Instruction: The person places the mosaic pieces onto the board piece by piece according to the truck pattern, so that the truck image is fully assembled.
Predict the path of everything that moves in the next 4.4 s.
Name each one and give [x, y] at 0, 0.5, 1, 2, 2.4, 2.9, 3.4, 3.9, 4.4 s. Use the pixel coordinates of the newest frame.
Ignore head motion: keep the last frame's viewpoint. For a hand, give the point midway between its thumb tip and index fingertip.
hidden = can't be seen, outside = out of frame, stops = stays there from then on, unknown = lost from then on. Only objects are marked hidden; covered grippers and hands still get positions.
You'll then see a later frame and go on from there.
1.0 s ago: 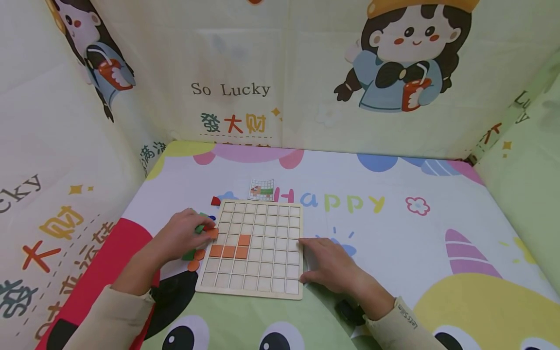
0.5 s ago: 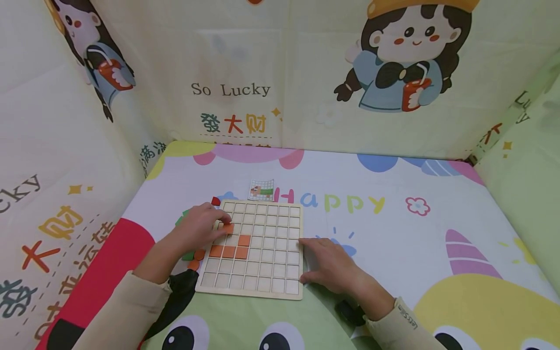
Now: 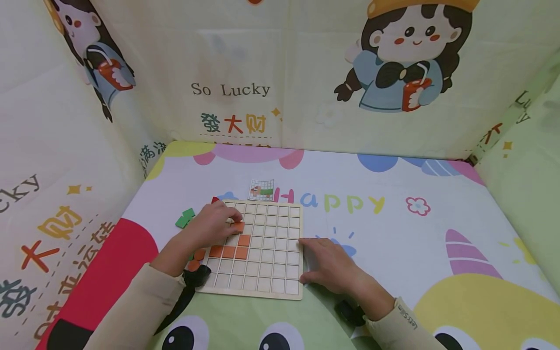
left hand: [238, 229] [245, 230] [247, 231] [248, 229] [247, 229] [241, 228] [227, 227] [210, 227] [197, 230]

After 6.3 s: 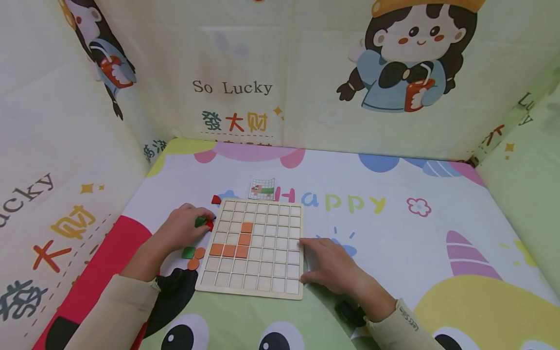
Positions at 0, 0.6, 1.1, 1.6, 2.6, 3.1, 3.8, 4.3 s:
red quarter-circle tile: [210, 225] [208, 227] [207, 228] [207, 223] [220, 235] stops
left hand: [208, 227] [206, 229] [203, 231] [206, 228] [220, 241] [221, 240] [222, 240] [219, 234]

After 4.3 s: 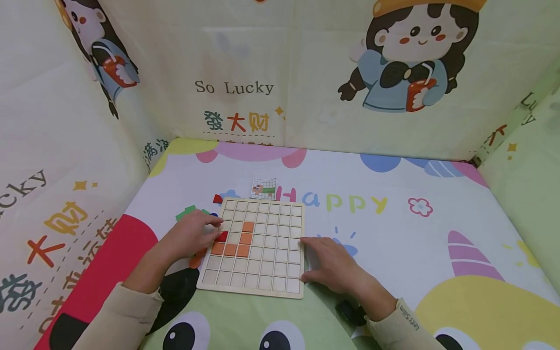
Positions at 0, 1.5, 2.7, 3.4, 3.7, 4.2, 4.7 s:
red quarter-circle tile: [217, 199] [218, 199] [216, 201] [223, 212] [230, 220] [237, 225] [238, 224]
left hand: [219, 233] [214, 198] [214, 203] [222, 216] [231, 226] [238, 231] [239, 229]

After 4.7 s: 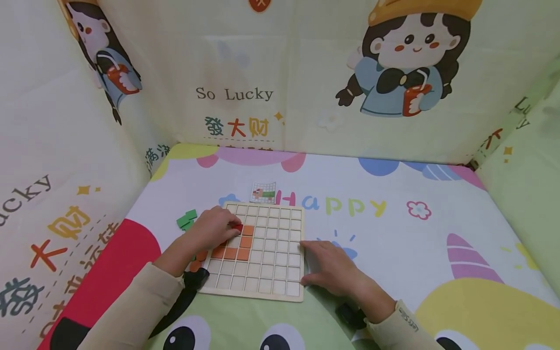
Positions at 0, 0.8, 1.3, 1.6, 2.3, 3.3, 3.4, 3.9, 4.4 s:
left hand: [239, 232] [238, 231] [237, 231] [237, 231] [226, 229] [206, 224] [206, 223] [211, 222] [212, 223]

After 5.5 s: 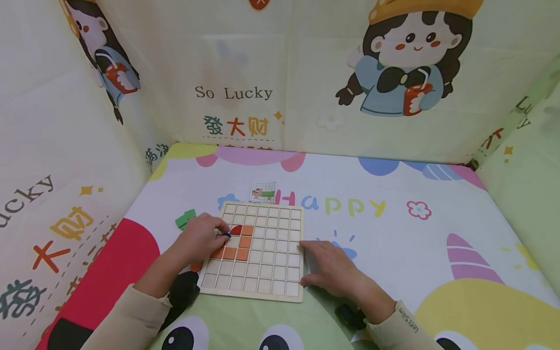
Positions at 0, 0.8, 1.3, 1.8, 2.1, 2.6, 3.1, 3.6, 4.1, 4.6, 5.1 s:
blue semicircle tile: [226, 234] [234, 240] stops
left hand: [226, 240] [233, 245] [234, 245] [234, 246] [233, 247] [231, 246] [212, 239] [195, 242] [179, 245] stops

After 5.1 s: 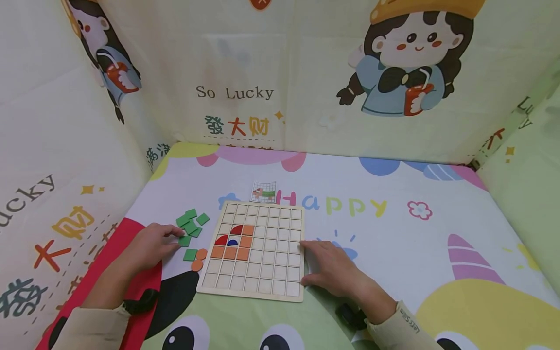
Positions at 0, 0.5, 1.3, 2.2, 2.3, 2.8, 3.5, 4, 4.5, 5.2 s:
green square tile: [185, 241] [186, 241] [221, 239] [251, 253] [253, 254] stops
left hand: [178, 247] [179, 248] [215, 246] [247, 256] [249, 257] [251, 258] [255, 259] [252, 258] [232, 246] [194, 235]

